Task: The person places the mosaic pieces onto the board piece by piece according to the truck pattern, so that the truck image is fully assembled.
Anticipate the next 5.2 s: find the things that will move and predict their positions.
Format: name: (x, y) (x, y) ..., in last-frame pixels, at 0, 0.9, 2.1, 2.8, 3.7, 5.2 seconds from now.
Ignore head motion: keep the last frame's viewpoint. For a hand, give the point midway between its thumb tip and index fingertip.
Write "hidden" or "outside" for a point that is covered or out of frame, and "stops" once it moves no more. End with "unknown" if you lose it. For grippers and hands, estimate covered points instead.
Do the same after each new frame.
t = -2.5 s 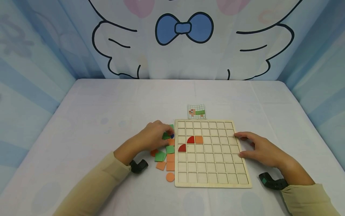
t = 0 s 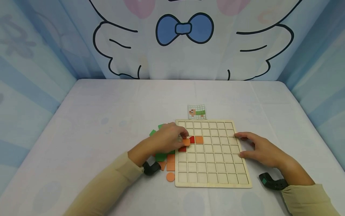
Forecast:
orange square tile: (187, 142) (197, 147) (200, 148) stops
left hand: (187, 141) (197, 145) (201, 146) (202, 146) (194, 139) (165, 140)

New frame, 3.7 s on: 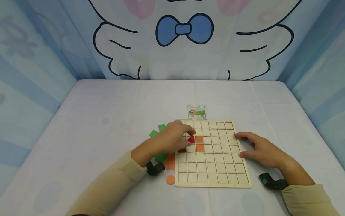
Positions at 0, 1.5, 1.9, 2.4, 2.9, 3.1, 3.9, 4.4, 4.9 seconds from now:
green square tile: (171, 150) (171, 150) (171, 150) (171, 150) (171, 150) (171, 150) (170, 146) (171, 140) (170, 139)
green square tile: (161, 157) (161, 157) (161, 157) (161, 157) (163, 156) (162, 155) (161, 150) (162, 145) (162, 144)
left hand: (194, 139) (165, 140) (163, 145) (162, 155) (161, 167) (161, 166) (163, 163) stops

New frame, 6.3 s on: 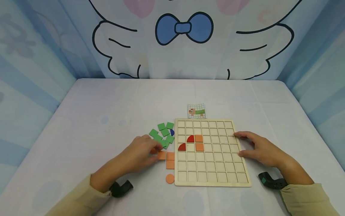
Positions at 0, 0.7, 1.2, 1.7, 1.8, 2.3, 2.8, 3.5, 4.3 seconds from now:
orange square tile: (162, 155) (177, 152) (187, 152) (196, 155) (197, 155) (198, 156) (199, 156) stops
left hand: (161, 155) (178, 152) (187, 152) (196, 155) (196, 155) (198, 155) (199, 155) stops

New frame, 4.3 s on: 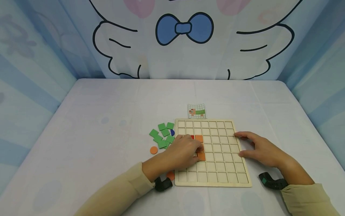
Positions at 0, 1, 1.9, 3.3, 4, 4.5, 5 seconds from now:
orange square tile: hidden hidden (172, 159) (171, 157) (171, 155) (172, 152) (178, 153)
left hand: (201, 155) (194, 152) (177, 152) (171, 155) (171, 154) (172, 152) (179, 153)

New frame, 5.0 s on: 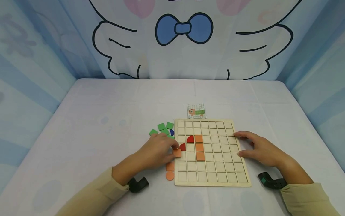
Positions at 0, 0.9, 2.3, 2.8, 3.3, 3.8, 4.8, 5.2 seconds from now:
orange square tile: (177, 153) (187, 157) (191, 156) stops
left hand: (179, 153) (188, 156) (191, 155) (192, 155) (193, 154) (193, 155) (183, 147) (178, 144)

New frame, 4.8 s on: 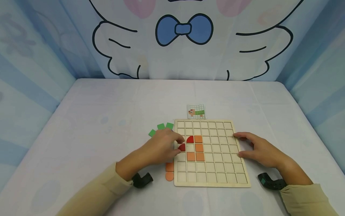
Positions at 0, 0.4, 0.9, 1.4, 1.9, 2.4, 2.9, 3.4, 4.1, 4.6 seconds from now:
orange square tile: (170, 167) (170, 167) (170, 167) (170, 167) (170, 167) (170, 166) (170, 164) (170, 163) (172, 155) (177, 155)
left hand: (183, 147) (178, 145) (169, 144) (168, 150) (170, 162) (171, 164) (171, 164) (169, 162) (173, 154) (179, 155)

